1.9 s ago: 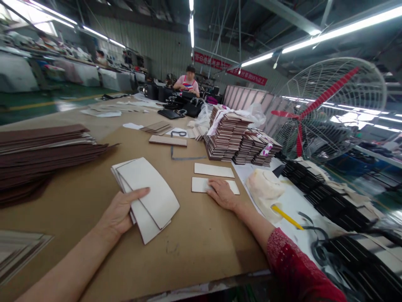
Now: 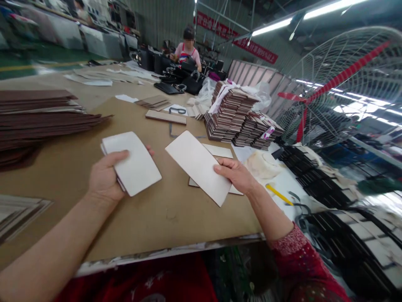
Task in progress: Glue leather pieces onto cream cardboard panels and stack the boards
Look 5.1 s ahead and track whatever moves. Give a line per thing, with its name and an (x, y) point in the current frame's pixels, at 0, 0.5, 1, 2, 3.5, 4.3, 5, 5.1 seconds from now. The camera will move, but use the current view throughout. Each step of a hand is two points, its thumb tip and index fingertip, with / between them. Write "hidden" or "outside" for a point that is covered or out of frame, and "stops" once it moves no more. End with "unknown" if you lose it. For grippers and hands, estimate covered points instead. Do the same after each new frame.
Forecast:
stack of cream panels: (131, 163) (127, 161) (133, 158) (92, 176) (66, 207) outside (43, 224) (33, 228)
cream cardboard panel: (199, 167) (207, 210) (176, 213) stops
cream cardboard panel: (133, 162) (147, 159) (108, 149) (130, 139) (67, 144) stops
cream cardboard panel: hidden hidden hidden (98, 172) (132, 160) (129, 162) stops
cream cardboard panel: hidden hidden hidden hidden (79, 200) (117, 199) (114, 249) (114, 249)
cream cardboard panel: hidden hidden hidden hidden hidden outside (81, 207) (80, 210)
left hand: (134, 154)/(140, 145) (125, 155)/(134, 142) (149, 162)/(148, 153) (106, 171)/(105, 167) (97, 197)/(90, 191) (9, 237)/(20, 218) (91, 205)/(84, 199) (87, 209)/(80, 201)
right hand: (212, 169)/(210, 171) (213, 216)/(211, 195) (187, 188)/(183, 175) (141, 150)/(143, 143) (101, 170)/(105, 175) (106, 198)/(101, 184) (82, 201)/(93, 198) (88, 190)/(92, 190)

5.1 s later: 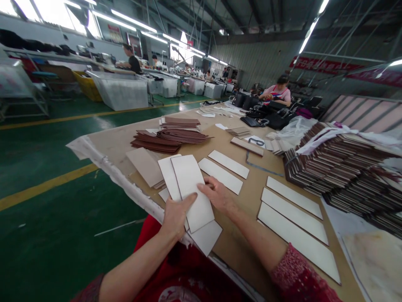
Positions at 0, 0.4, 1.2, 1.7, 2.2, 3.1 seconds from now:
stack of cream panels: (177, 190) (135, 181) (156, 194) (165, 197) (155, 185) (143, 189)
cream cardboard panel: (200, 232) (188, 217) (204, 193) (208, 190) stops
cream cardboard panel: (192, 192) (149, 176) (163, 192) (170, 196) (211, 166) (194, 209)
left hand: (199, 194)/(192, 186) (163, 185)/(147, 173) (173, 198)/(164, 185) (175, 197)/(169, 187) (167, 182)/(166, 177) (160, 191)/(155, 179)
right hand: (200, 182)/(199, 183) (184, 234)/(186, 205) (201, 191)/(211, 176) (218, 177)/(226, 167) (218, 162)/(218, 164) (186, 221)/(190, 200)

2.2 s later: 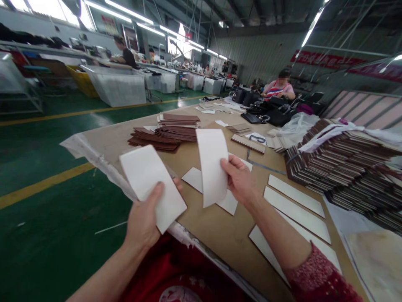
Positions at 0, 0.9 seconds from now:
stack of cream panels: (153, 186) (141, 191)
cream cardboard panel: (212, 166) (194, 210)
left hand: (166, 184)/(165, 178) (159, 193)/(152, 180)
right hand: (220, 162)/(219, 164) (187, 223)/(190, 201)

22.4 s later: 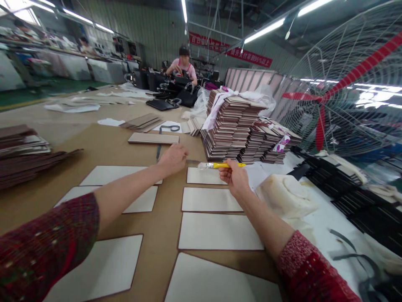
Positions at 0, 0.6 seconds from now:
left hand: (183, 158)/(188, 159) (179, 173)/(188, 173)

